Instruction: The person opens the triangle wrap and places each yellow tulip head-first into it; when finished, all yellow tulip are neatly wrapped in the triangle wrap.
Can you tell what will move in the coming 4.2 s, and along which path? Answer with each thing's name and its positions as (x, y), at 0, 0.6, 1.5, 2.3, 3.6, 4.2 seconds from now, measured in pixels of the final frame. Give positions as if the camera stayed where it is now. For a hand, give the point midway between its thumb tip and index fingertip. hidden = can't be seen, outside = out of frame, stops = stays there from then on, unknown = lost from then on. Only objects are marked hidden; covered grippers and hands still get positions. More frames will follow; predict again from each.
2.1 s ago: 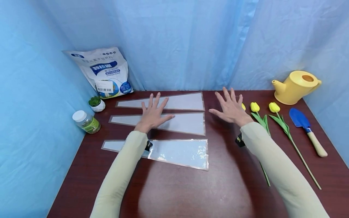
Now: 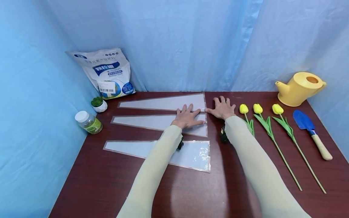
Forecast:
right hand: (213, 103) (213, 104) (207, 104) (207, 95) (199, 96) (203, 99)

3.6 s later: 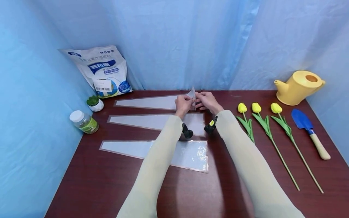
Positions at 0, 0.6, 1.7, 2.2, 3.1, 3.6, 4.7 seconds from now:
yellow tulip with green stem: (251, 135) (251, 135) (251, 135) (251, 135) (251, 135) (251, 135) (259, 137)
right hand: (197, 95) (201, 98) (210, 94) (237, 101) (257, 140) (257, 148) (259, 148)

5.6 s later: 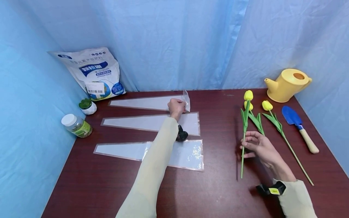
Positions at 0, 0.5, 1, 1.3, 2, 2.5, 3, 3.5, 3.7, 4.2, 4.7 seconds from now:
yellow tulip with green stem: (245, 127) (250, 124) (257, 121) (257, 121) (257, 109) (250, 100) (244, 92) (235, 88) (233, 88) (233, 86) (225, 87)
right hand: (244, 138) (245, 131) (245, 127) (244, 124) (241, 111) (237, 102) (230, 95) (222, 92) (220, 91) (221, 90) (217, 88)

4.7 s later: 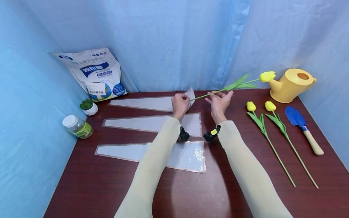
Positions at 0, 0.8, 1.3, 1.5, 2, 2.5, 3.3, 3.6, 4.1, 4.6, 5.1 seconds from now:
yellow tulip with green stem: (228, 88) (225, 86) (217, 87) (217, 89) (210, 91) (205, 94) (203, 95) (200, 94) (199, 96) (195, 97) (190, 98)
left hand: (192, 98) (191, 97) (193, 96) (193, 96) (195, 96) (197, 96) (199, 96) (200, 96) (200, 96) (199, 95) (202, 95)
right hand: (219, 89) (225, 83) (219, 85) (224, 85) (220, 87) (216, 89) (219, 90) (217, 91) (219, 92) (218, 93) (213, 93)

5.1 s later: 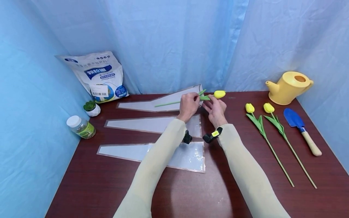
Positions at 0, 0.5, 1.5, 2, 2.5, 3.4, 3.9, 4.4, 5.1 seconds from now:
clear triangular flower wrap: (168, 104) (169, 103) (173, 102) (173, 102) (173, 102) (175, 102) (175, 102) (175, 102) (165, 103)
yellow tulip with green stem: (190, 100) (188, 101) (192, 101) (192, 101) (193, 100) (184, 102) (179, 102) (173, 104) (162, 104)
left hand: (202, 96) (207, 97) (176, 102) (175, 100) (176, 101) (177, 102) (178, 101) (179, 101) (171, 101)
right hand: (212, 95) (210, 96) (214, 98) (216, 98) (221, 95) (222, 94) (220, 94) (215, 95) (205, 105)

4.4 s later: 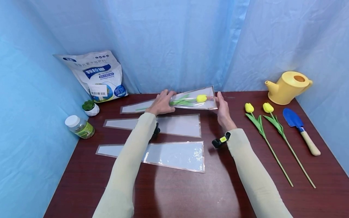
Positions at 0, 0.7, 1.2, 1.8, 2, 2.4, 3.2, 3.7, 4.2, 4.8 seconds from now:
clear triangular flower wrap: (174, 102) (165, 103) (159, 103) stops
yellow tulip with green stem: (172, 104) (161, 104) (155, 104) stops
left hand: (178, 101) (170, 100) (165, 102) (165, 102) (165, 103) (166, 99) (165, 96) (172, 110) (187, 128) unknown
right hand: (215, 95) (205, 105) (198, 106) (199, 107) (199, 106) (201, 103) (215, 105) (216, 117) (206, 124) (203, 127)

